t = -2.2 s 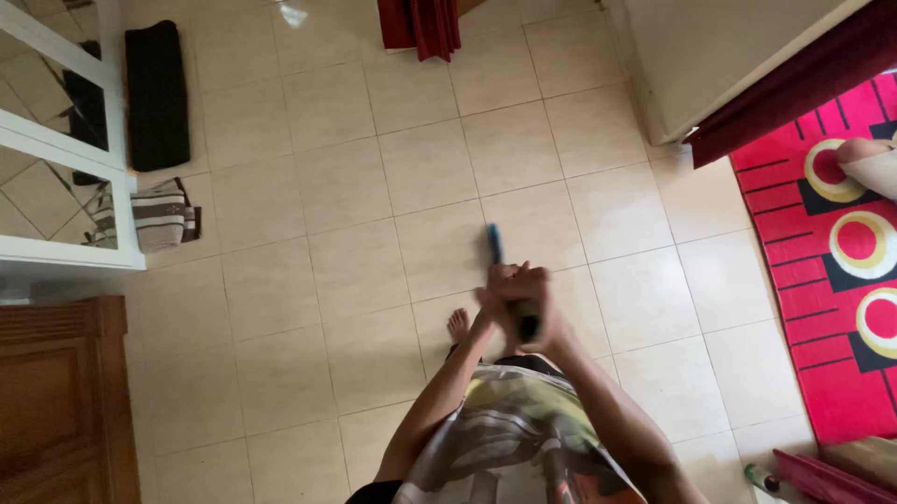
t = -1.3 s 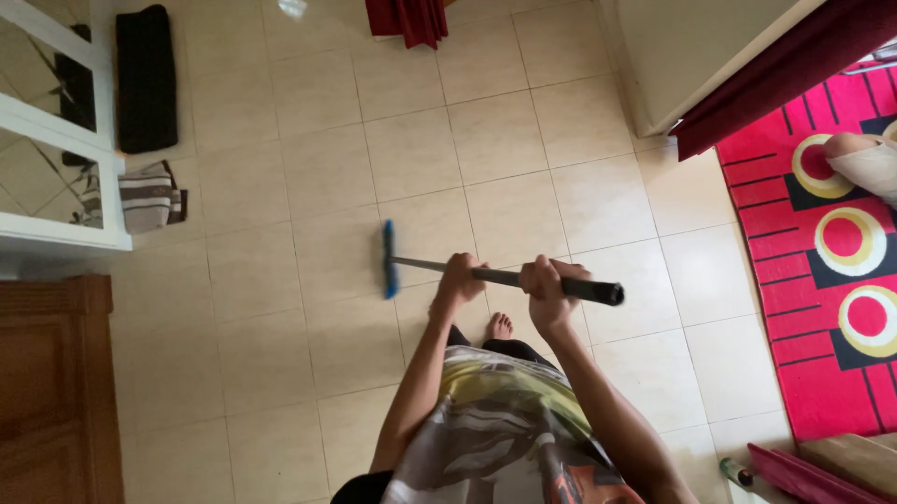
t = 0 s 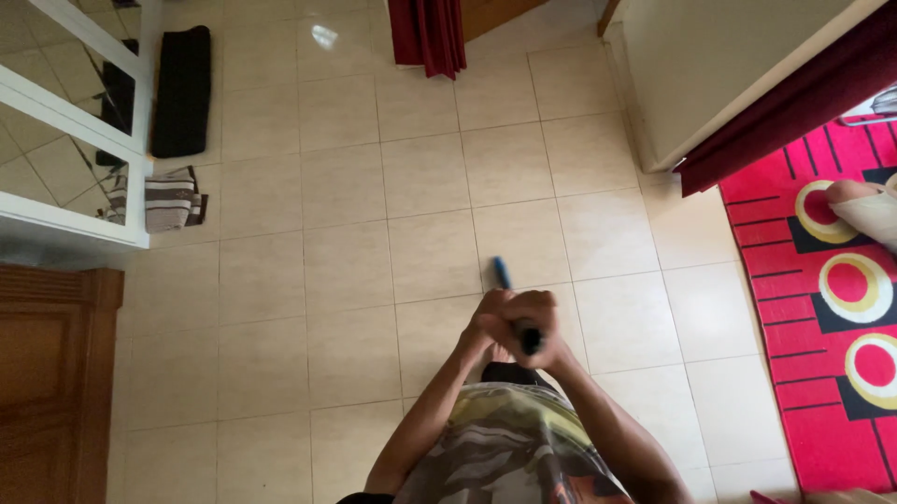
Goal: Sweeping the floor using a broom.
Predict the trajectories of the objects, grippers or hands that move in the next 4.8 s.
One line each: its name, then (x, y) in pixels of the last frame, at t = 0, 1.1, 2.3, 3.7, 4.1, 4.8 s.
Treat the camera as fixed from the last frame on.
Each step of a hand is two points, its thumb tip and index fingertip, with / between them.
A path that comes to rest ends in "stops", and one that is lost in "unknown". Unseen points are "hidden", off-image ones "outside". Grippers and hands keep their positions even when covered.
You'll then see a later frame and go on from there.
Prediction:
blue broom with gray handle: (509, 293) (496, 310) (415, 357) (403, 378) (482, 378) (488, 392)
left hand: (515, 301)/(521, 300) (507, 315)/(506, 325) (468, 342)/(458, 364) (448, 357)/(440, 373) (525, 369)/(509, 389) (502, 389)/(504, 394)
right hand: (493, 322)/(504, 332) (400, 318)/(415, 331) (433, 374)/(439, 400) (497, 365)/(500, 397) (501, 432)/(516, 447) (460, 442)/(478, 437)

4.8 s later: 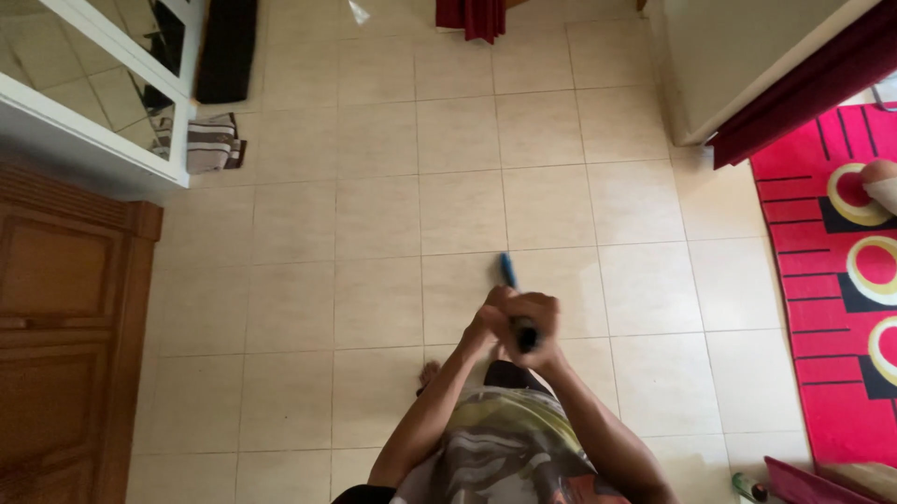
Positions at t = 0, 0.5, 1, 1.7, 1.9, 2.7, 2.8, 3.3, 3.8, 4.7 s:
blue broom with gray handle: (512, 291) (402, 313) (474, 305) (413, 327) (388, 330) (446, 348) (447, 349) (388, 353) (396, 362) (422, 361)
left hand: (523, 298)/(523, 310) (451, 302)/(441, 320) (498, 306)/(488, 327) (470, 321)/(453, 338) (446, 322)/(434, 334) (473, 333)/(457, 350) (472, 333)/(457, 350) (451, 339)/(438, 354) (460, 345)/(448, 362) (477, 352)/(461, 361)
right hand: (489, 315)/(506, 316) (494, 292)/(499, 325) (433, 351)/(452, 366) (437, 340)/(440, 348) (472, 320)/(478, 353) (354, 396)/(382, 413) (351, 396)/(382, 410) (454, 355)/(465, 387) (436, 380)/(445, 410) (450, 384)/(449, 393)

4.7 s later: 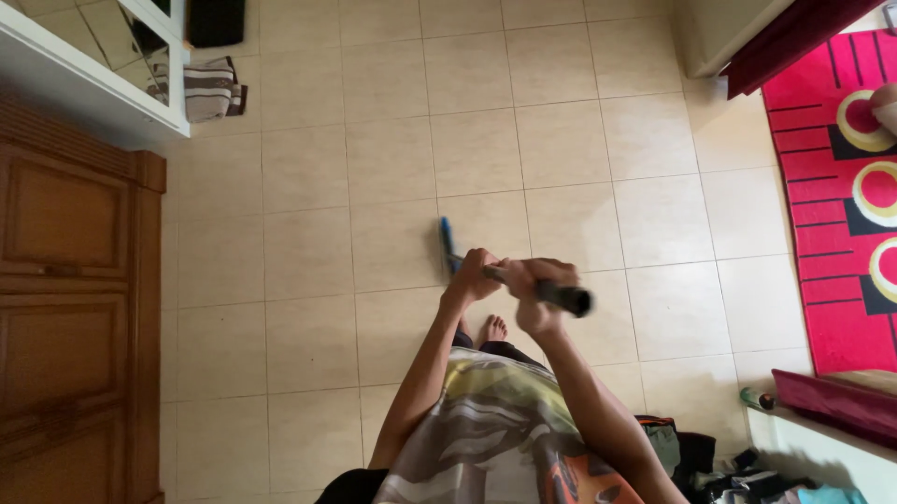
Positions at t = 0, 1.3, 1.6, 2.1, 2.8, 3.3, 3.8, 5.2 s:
blue broom with gray handle: (467, 263) (484, 279) (411, 291) (433, 291) (462, 292) (412, 303) (482, 293) (437, 314)
left hand: (511, 266)/(494, 276) (483, 295)/(487, 285) (464, 285)/(452, 297) (489, 285)/(476, 302) (485, 300)/(491, 307) (464, 290)/(454, 308) (496, 300)/(489, 305) (468, 314)/(460, 327)
right hand: (513, 261)/(510, 272) (431, 319)/(453, 325) (486, 279)/(497, 311) (489, 293)/(501, 323) (436, 324)/(450, 331) (501, 288)/(509, 323) (407, 335)/(430, 345) (384, 353)/(406, 372)

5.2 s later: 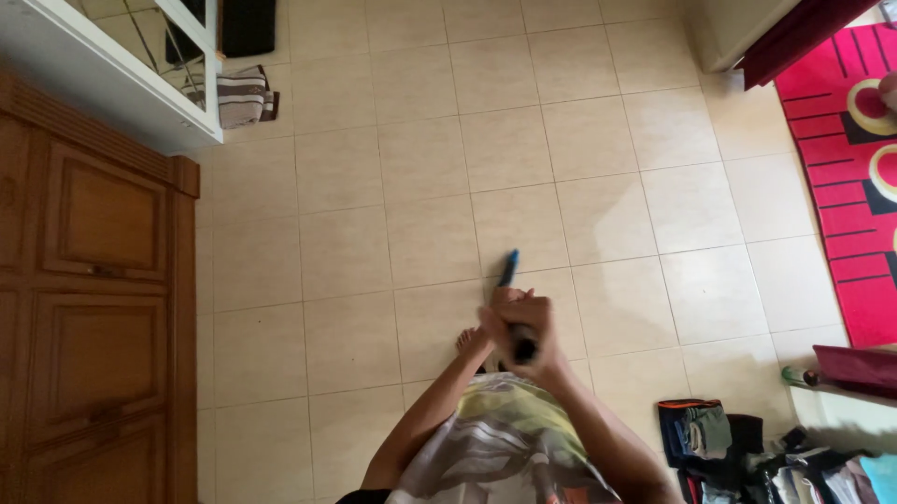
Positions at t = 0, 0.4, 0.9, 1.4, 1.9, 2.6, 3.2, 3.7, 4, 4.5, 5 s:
blue broom with gray handle: (509, 290) (518, 304) (486, 292) (497, 304) (553, 307) (486, 315) (506, 323) (532, 334) (478, 341) (475, 337) (524, 343)
left hand: (526, 297)/(518, 311) (526, 296)/(525, 300) (532, 293)/(519, 305) (536, 291)/(528, 309) (558, 300)/(550, 314) (529, 305)/(515, 322) (543, 310)/(536, 327) (527, 333)/(530, 329) (522, 334)/(512, 343) (520, 320)/(510, 341) (536, 335)/(529, 336)
right hand: (485, 316)/(506, 334) (429, 331)/(444, 341) (575, 289)/(582, 320) (596, 282)/(613, 315) (479, 345)/(499, 352) (574, 308)/(584, 329) (546, 351)/(561, 360) (484, 380)/(505, 375) (563, 352)/(577, 376) (560, 339)/(575, 368) (440, 390)/(453, 390)

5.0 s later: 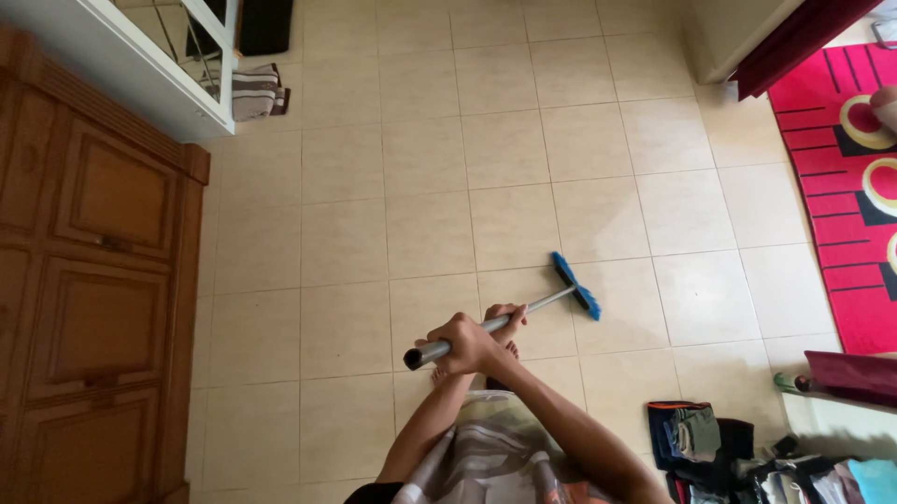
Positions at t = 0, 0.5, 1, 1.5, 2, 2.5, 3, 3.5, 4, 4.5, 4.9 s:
blue broom with gray handle: (513, 315) (447, 320) (433, 328) (478, 340) (465, 338) (484, 332) (542, 347) (496, 342) (477, 343) (529, 357) (486, 354)
left hand: (527, 312)/(520, 314) (497, 315)/(484, 329) (489, 316)/(480, 332) (492, 333)/(498, 340) (513, 342)/(499, 352) (524, 316)/(514, 334) (555, 333)/(551, 343) (537, 341)/(524, 352) (522, 331)/(511, 347) (550, 347)/(550, 349) (535, 347)/(518, 363)
right hand: (427, 349)/(439, 351) (505, 325)/(517, 341) (506, 317)/(518, 351) (394, 356)/(409, 361) (524, 365)/(524, 381) (581, 329)/(596, 362) (461, 372)/(477, 380) (588, 350)/(596, 383) (555, 347)/(566, 377) (453, 379)/(470, 386) (552, 382)/(551, 388)

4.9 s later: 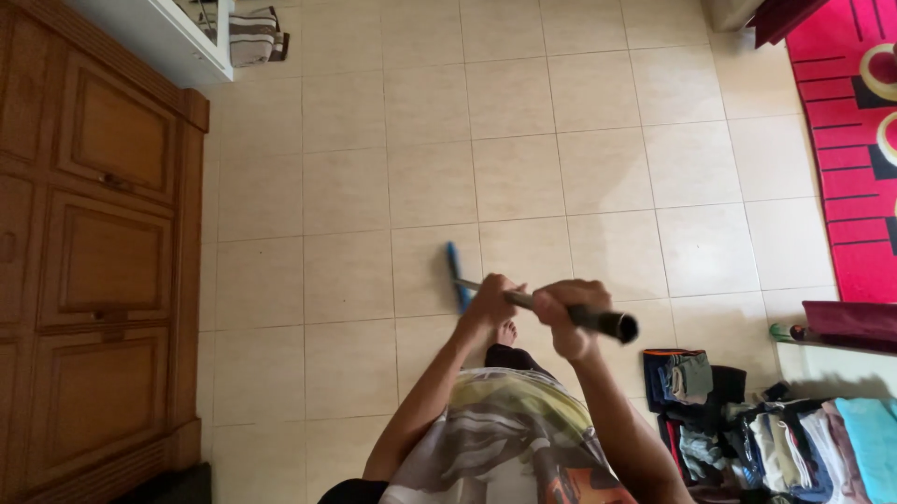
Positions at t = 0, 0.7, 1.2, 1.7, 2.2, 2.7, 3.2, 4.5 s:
blue broom with gray handle: (481, 288) (488, 296) (494, 319) (427, 319) (472, 309) (535, 329) (482, 331) (520, 347)
left hand: (529, 290)/(513, 306) (528, 296)/(515, 308) (503, 311)/(508, 315) (480, 312)/(467, 325) (524, 306)/(507, 315) (548, 328)/(542, 320) (518, 331)/(509, 336) (529, 358)/(539, 351)
right hand: (543, 297)/(542, 306) (501, 320)/(513, 324) (422, 341)/(430, 340) (521, 324)/(532, 356) (530, 306)/(525, 342) (461, 349)/(477, 351) (607, 328)/(594, 346) (514, 387)/(521, 397)

